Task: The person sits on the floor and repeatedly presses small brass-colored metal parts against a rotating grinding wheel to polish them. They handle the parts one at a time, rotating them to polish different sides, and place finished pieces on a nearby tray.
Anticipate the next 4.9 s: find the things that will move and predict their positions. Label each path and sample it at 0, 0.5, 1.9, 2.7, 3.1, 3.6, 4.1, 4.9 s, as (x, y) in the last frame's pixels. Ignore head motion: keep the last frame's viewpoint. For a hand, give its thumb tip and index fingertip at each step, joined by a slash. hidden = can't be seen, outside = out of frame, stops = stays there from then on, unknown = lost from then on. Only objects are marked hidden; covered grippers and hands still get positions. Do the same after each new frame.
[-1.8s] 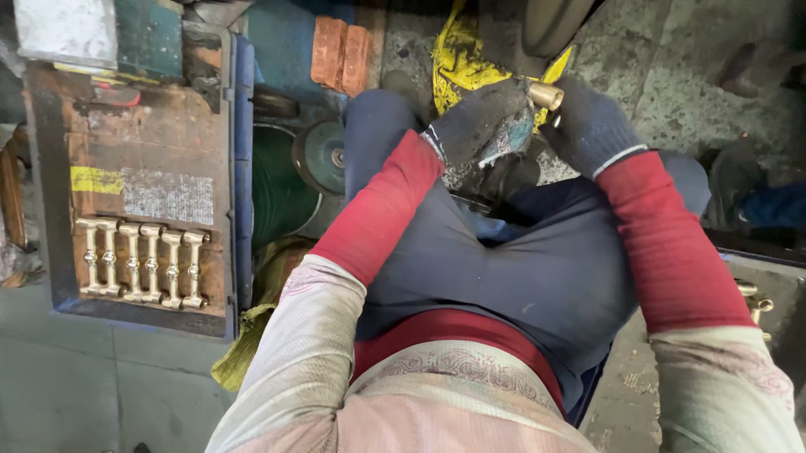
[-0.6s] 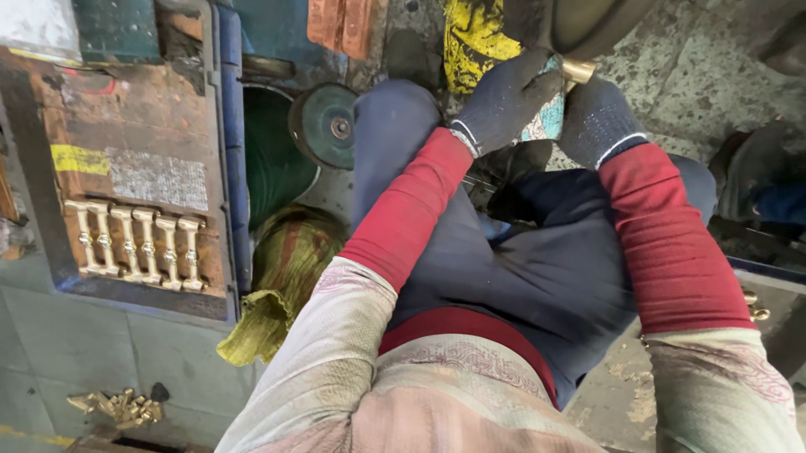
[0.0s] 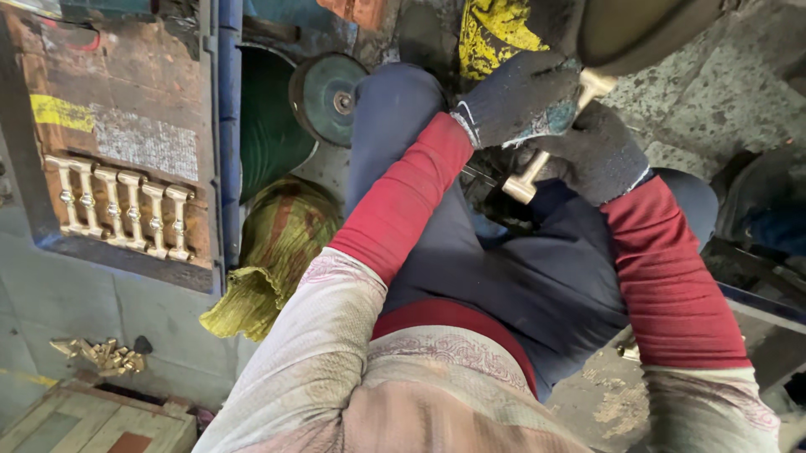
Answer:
brass H-shaped fitting: (558, 136) (564, 126) (606, 86) (596, 92) (571, 132) (555, 135) (563, 115) (600, 91)
teal patterned rag: (552, 118) (531, 120) (561, 138) (559, 130) (559, 130) (547, 119) (526, 116) (546, 139)
left hand: (573, 100)/(579, 100) (562, 94)/(585, 89) (577, 107)/(581, 104) (578, 95)/(568, 89) (579, 97)/(578, 88) (557, 107)/(572, 90) (557, 86)/(568, 80) (568, 105)/(577, 102)
right hand: (543, 137)/(536, 116) (574, 103)/(559, 100) (631, 89)/(636, 89) (541, 153)/(562, 121) (542, 136)/(553, 90) (526, 143)/(529, 117) (529, 138)/(536, 133) (605, 100)/(591, 79)

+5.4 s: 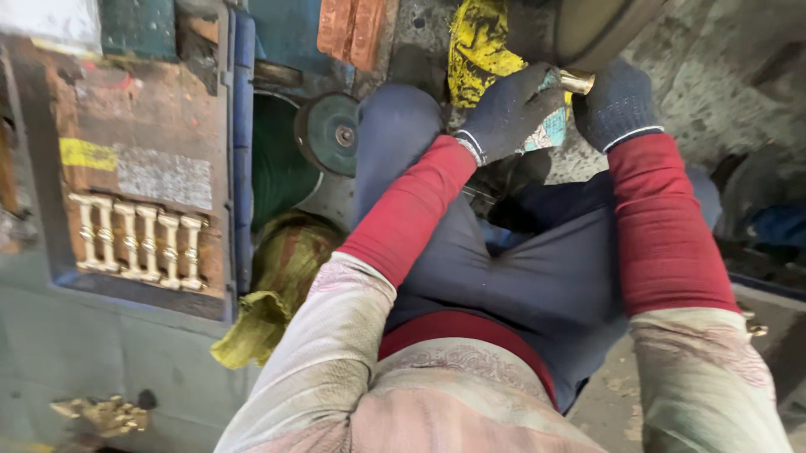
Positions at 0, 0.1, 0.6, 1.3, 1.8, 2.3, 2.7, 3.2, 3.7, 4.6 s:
brass H-shaped fitting: (574, 84) (567, 84) (552, 118) (542, 122) (549, 113) (545, 91) (541, 94) (566, 216) (588, 278) (677, 369)
teal patterned rag: (547, 127) (543, 125) (541, 127) (514, 116) (523, 126) (523, 124) (523, 120) (539, 224) (573, 261) (658, 337)
left hand: (559, 96)/(554, 83) (558, 96)/(551, 81) (556, 94)/(549, 87) (533, 80)/(541, 87) (543, 90)/(546, 88) (547, 89)/(548, 82) (546, 80)/(548, 91) (563, 259)/(582, 183) (578, 319)/(602, 253) (645, 398)/(710, 339)
right hand: (576, 93)/(577, 75) (570, 107)/(580, 92) (519, 145)/(523, 118) (523, 146)/(522, 136) (534, 140)/(550, 101) (561, 110)/(561, 93) (544, 124)/(548, 90) (574, 209)/(583, 197) (611, 267)/(637, 246) (638, 340)/(665, 291)

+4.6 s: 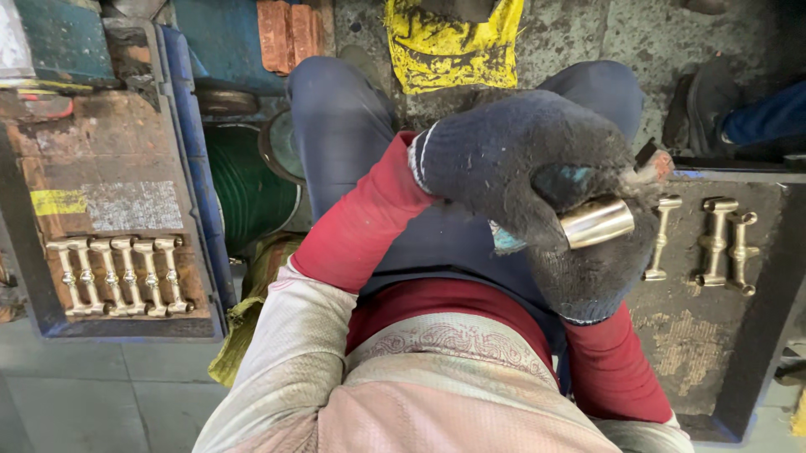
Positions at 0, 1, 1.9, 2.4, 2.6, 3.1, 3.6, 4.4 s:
brass H-shaped fitting: (596, 224) (678, 207) hidden hidden hidden hidden hidden hidden
brass H-shaped fitting: (173, 276) (173, 276) (173, 276) (168, 196) (172, 193) (388, 25) (413, 19) (417, 7)
teal patterned rag: (560, 189) (508, 142) (337, 103) (188, 197) (189, 195) (403, 61) (415, 62) (438, 65)
orange polishing compound bar: (655, 167) (655, 167) (655, 167) (608, 117) (589, 97) (541, 45) (436, 38) hidden
left hand: (562, 254)/(610, 175) (538, 185)/(538, 123) (338, 100)/(305, 79) (192, 204)/(178, 205) (184, 207)/(175, 208) (410, 60)/(396, 49) (426, 48)/(421, 36) (454, 53)/(446, 26)
right hand: (558, 212)/(577, 160) (633, 213)/(699, 184) (669, 174)/(679, 177) unknown

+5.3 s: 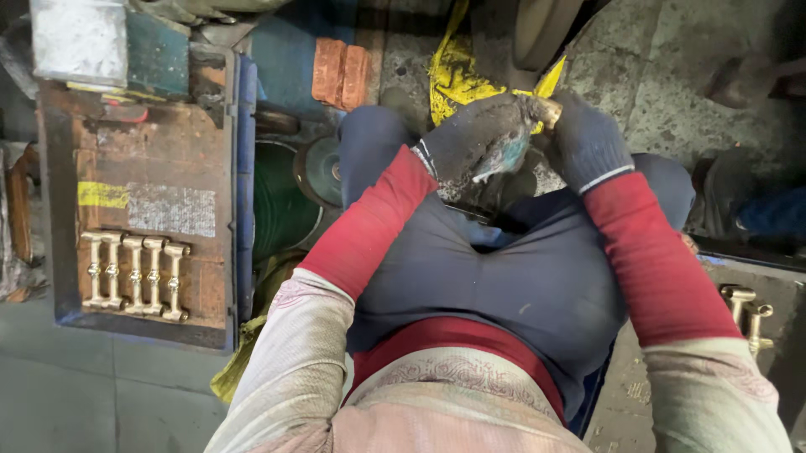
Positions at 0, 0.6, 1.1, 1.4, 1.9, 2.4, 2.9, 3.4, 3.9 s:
brass H-shaped fitting: (544, 113) (533, 82) (544, 72) (546, 88) (546, 116) (541, 112) (542, 105) (532, 159) (516, 109)
teal patterned rag: (506, 151) (507, 143) (516, 132) (513, 134) (514, 130) (503, 117) (499, 137) (495, 158) (521, 141)
left hand: (518, 121)/(537, 119) (502, 115)/(501, 98) (512, 103)/(504, 86) (511, 105)/(508, 95) (520, 96)/(522, 97) (517, 86)/(522, 92) (503, 83)/(515, 86) (518, 131)/(531, 107) (530, 105)/(541, 105)
right hand: (532, 139)/(541, 107) (558, 86)/(565, 88) (538, 107)/(548, 90) (532, 137)/(538, 117) (502, 156)/(525, 115) (502, 130)/(497, 122) (511, 104)/(504, 105) (523, 166)/(507, 161) (546, 107)/(550, 85)

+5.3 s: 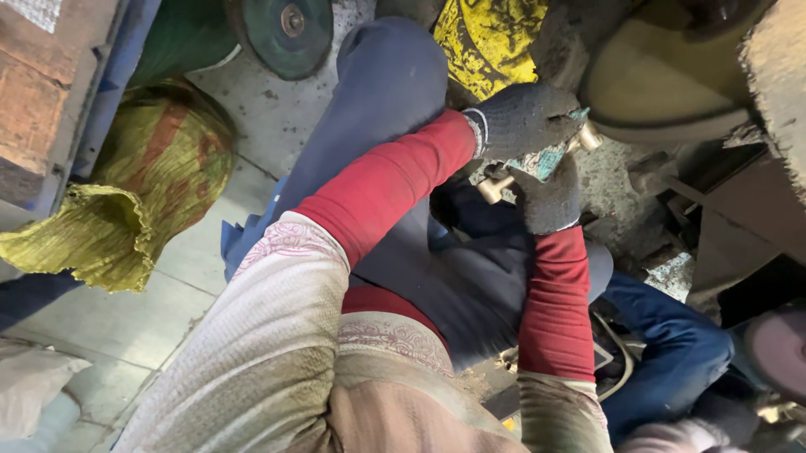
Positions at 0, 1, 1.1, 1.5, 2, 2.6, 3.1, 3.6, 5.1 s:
brass H-shaped fitting: (542, 164) (537, 167) (540, 164) (522, 158) (546, 137) (540, 129) (511, 138) (529, 298) (540, 139)
teal patterned rag: (545, 156) (525, 144) (524, 140) (505, 139) (508, 172) (514, 170) (483, 183) (515, 303) (498, 168)
left hand: (580, 125)/(572, 123) (561, 134)/(560, 121) (559, 129)/(557, 118) (537, 111)/(531, 116) (548, 167)/(551, 150) (552, 151)/(530, 135) (528, 168)/(517, 155) (518, 340)/(550, 298) (523, 142)/(528, 134)
right hand: (515, 166)/(531, 141) (560, 147)/(550, 151) (562, 142)/(553, 146) (514, 152)/(508, 144) (531, 146)/(548, 142) (508, 160)/(527, 123) (474, 166)/(496, 139) (546, 270)/(577, 282) (552, 154)/(556, 144)

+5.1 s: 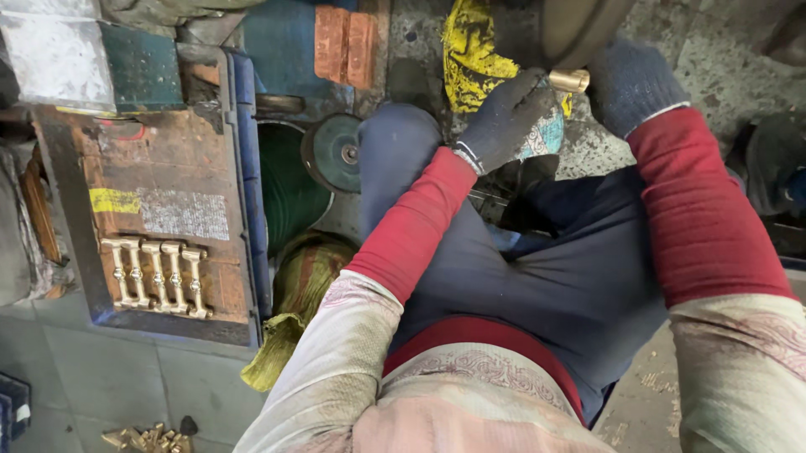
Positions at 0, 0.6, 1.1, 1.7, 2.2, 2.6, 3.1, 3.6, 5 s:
brass H-shaped fitting: (569, 82) (561, 99) (538, 132) (535, 105) (562, 167) (574, 88) (587, 80) (586, 83) (557, 124)
teal patterned rag: (544, 131) (538, 125) (527, 122) (504, 108) (515, 158) (545, 137) (558, 130) (553, 126) (541, 131)
left hand: (548, 96)/(553, 87) (543, 86)/(545, 90) (535, 86)/(543, 90) (530, 93)/(537, 84) (543, 128)/(561, 106) (563, 104)/(569, 94) (564, 90)/(565, 93) (557, 86)/(553, 84) (551, 84)/(554, 79)
right hand: (596, 85)/(594, 74) (542, 148)/(559, 103) (513, 148)/(508, 123) (529, 93)/(520, 93) (549, 173)/(526, 173) (575, 111)/(581, 75) (600, 80)/(601, 65) (567, 127)/(576, 116) (541, 105)/(534, 89)

